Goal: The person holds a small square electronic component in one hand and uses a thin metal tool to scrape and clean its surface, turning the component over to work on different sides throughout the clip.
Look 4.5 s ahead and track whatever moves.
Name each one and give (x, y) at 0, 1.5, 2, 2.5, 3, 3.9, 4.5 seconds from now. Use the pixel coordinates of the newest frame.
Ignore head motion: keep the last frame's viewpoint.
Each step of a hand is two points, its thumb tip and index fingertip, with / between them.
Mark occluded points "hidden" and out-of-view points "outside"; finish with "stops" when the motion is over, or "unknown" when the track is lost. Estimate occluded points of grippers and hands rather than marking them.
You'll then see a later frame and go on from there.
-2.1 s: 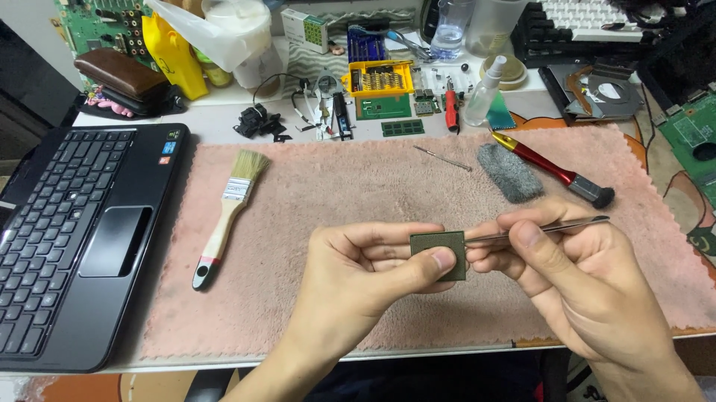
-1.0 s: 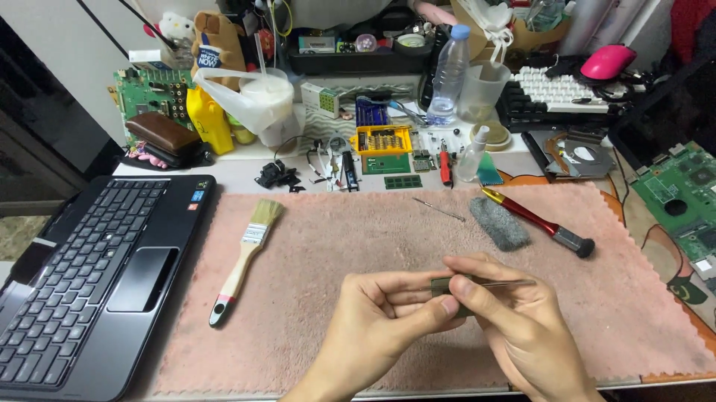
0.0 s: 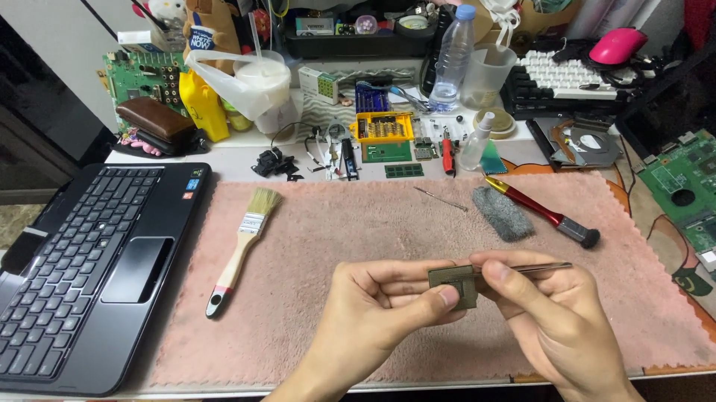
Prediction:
square green CPU chip: (453, 288) (449, 290) (442, 288) stops
thin metal tweezers: (512, 268) (516, 270) (535, 267) (531, 263) (513, 274) (511, 273) (532, 269)
left hand: (453, 299)/(460, 268) (449, 299)/(457, 268) (443, 294)/(449, 268) (440, 289)/(446, 264) (447, 296)/(450, 271) stops
right hand: (493, 273)/(478, 261) (503, 275)/(471, 255) (517, 271)/(493, 265) (515, 264)/(491, 258) (496, 282)/(484, 273) (492, 275)/(475, 241) (510, 273)/(484, 267)

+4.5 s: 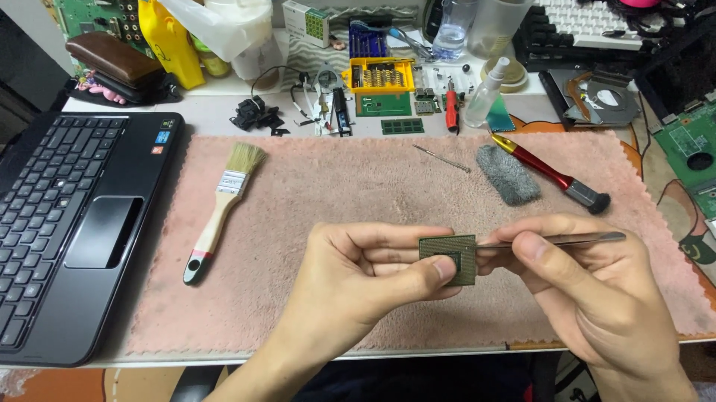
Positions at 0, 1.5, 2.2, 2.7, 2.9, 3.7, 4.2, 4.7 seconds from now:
square green CPU chip: (447, 260) (451, 264) (461, 270) (463, 272) (463, 272) (474, 263) (471, 260) (466, 263)
thin metal tweezers: (550, 241) (524, 251) (525, 260) (533, 262) (532, 262) (516, 269) (520, 266) (516, 256)
left hand: (449, 269)/(454, 238) (453, 279)/(459, 241) (463, 288)/(470, 243) (464, 294)/(471, 246) (464, 293)/(469, 249) (457, 282)/(472, 264) (468, 288)/(478, 251) (466, 284)/(475, 245)
right hand: (525, 245)/(493, 237) (498, 259)/(482, 217) (499, 264)/(480, 219) (512, 268)/(489, 216) (510, 270)/(487, 216) (470, 283)/(467, 234) (484, 273)/(479, 240) (487, 258)/(478, 228)

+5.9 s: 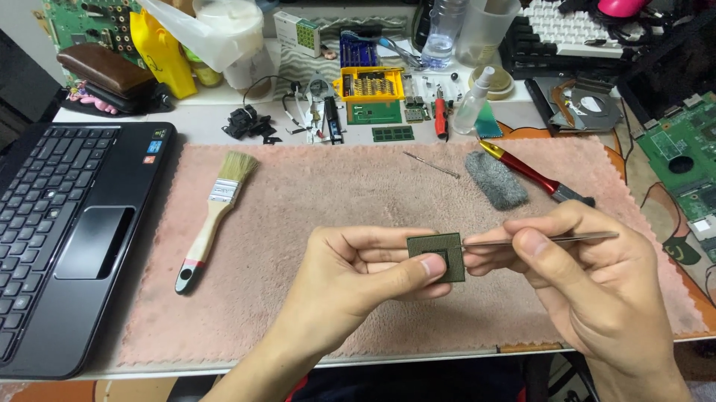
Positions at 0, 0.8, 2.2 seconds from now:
thin metal tweezers: (541, 239) (540, 237) (484, 249)
right hand: (526, 242)/(508, 231) (529, 237)/(509, 229) (454, 254)/(437, 231)

